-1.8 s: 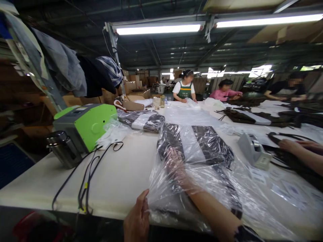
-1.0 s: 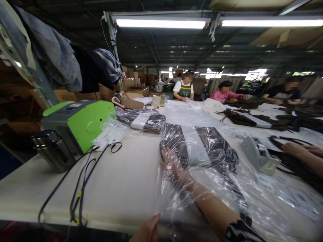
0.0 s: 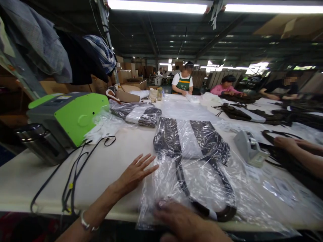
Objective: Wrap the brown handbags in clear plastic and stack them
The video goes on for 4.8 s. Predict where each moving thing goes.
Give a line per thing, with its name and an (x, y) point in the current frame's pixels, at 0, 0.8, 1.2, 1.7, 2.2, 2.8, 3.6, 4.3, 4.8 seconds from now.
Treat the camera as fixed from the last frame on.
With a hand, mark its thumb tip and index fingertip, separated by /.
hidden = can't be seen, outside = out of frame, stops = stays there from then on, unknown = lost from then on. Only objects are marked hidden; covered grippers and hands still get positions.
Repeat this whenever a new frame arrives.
clear plastic bag: (194, 168) (192, 163) (194, 158) (196, 158) (194, 158) (194, 159) (193, 158) (192, 159) (193, 156)
left hand: (140, 169)/(155, 166) (151, 165)/(156, 165) (161, 148)/(161, 147) (159, 143)/(159, 147) (181, 173)/(176, 174) (166, 147)/(163, 151) (160, 147)/(160, 147) (182, 158)/(186, 152) (182, 156)/(185, 152)

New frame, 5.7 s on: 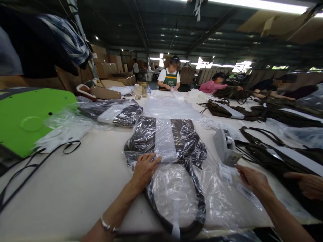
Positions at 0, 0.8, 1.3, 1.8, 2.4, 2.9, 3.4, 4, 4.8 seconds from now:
brown handbag with white paper band: (165, 141) (165, 141) (165, 141) (164, 140) (171, 135) (167, 136) stops
clear plastic bag: (169, 165) (169, 165) (170, 165) (170, 162) (165, 151) (164, 161) (164, 162) (160, 160) (156, 153)
left hand: (155, 165)/(161, 157) (158, 166)/(161, 158) (157, 166)/(161, 158) (135, 145)/(129, 137) (151, 125)/(152, 116) (150, 183)/(155, 182) (138, 189)/(141, 189) (129, 194)/(127, 196) (131, 204)/(131, 186)

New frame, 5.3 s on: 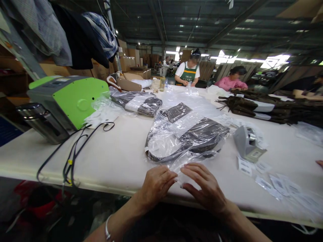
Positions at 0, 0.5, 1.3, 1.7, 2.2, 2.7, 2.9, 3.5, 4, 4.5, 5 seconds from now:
clear plastic bag: (184, 138) (184, 136) (179, 135) (181, 133) (182, 134) (180, 131) (179, 129) (179, 130) (181, 131) stops
left hand: (176, 180)/(177, 178) (162, 162)/(166, 158) (139, 151)/(139, 148) (140, 147)/(141, 151) (142, 172)/(150, 159) (145, 152)/(142, 154) (146, 150)/(144, 144) (153, 153)/(151, 154) (153, 148)/(151, 150) (172, 136)/(171, 134) (173, 133)/(172, 134)
right hand: (184, 187)/(183, 173) (177, 177)/(174, 180) (182, 170)/(176, 169) (183, 176)/(177, 176) (178, 176)/(172, 175) (183, 140)/(181, 139) (179, 130)/(177, 130) (177, 131)/(175, 131) (174, 134)/(173, 134) (174, 133)/(173, 134) (181, 140)/(181, 134)

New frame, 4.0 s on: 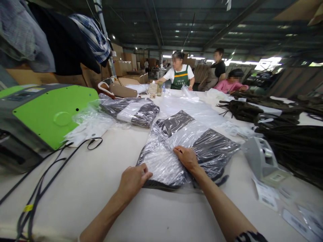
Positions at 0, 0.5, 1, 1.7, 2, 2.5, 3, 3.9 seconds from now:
left hand: (149, 172)/(146, 175) (172, 155)/(172, 151) (174, 150)/(173, 151) (175, 149)/(171, 151) (175, 149)/(172, 150) (175, 152)/(172, 153) (175, 151)/(171, 153) (170, 152)/(169, 154)
right hand: (175, 150)/(174, 150) (175, 150)/(174, 150) (184, 161)/(183, 151) (212, 188)/(211, 186) (210, 183)/(209, 186) (209, 181)/(211, 184) (189, 168)/(182, 166) (204, 162)/(199, 155)

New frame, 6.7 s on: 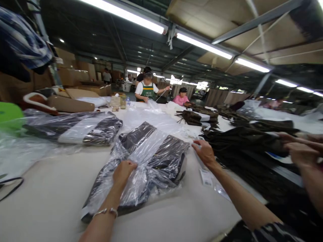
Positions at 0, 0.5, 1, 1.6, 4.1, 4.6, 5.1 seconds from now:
brown handbag with white paper band: (147, 149) (147, 149) (147, 149) (147, 149) (148, 151) (151, 138) (160, 146)
clear plastic bag: (140, 165) (142, 164) (141, 165) (147, 163) (145, 159) (146, 150) (164, 148)
left hand: (137, 165)/(135, 169) (138, 163)/(135, 168) (137, 164)/(135, 169) (136, 167)/(135, 168) (129, 140)/(123, 140) (128, 127)/(126, 125) (117, 163)/(132, 150)
right hand: (193, 145)/(194, 143) (211, 145)/(211, 149) (215, 166)/(220, 169) (138, 168)/(140, 167) (166, 137)/(168, 136) (170, 123)/(171, 122) unknown

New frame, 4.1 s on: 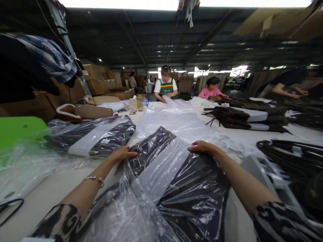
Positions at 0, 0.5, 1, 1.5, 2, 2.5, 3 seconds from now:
brown handbag with white paper band: (164, 169) (165, 156) (172, 200) outside outside stops
clear plastic bag: (157, 185) (154, 183) (176, 240) outside outside outside outside
left hand: (137, 153)/(132, 153) (125, 143)/(127, 138) outside unknown
right hand: (189, 150)/(193, 149) (194, 133)/(195, 130) unknown

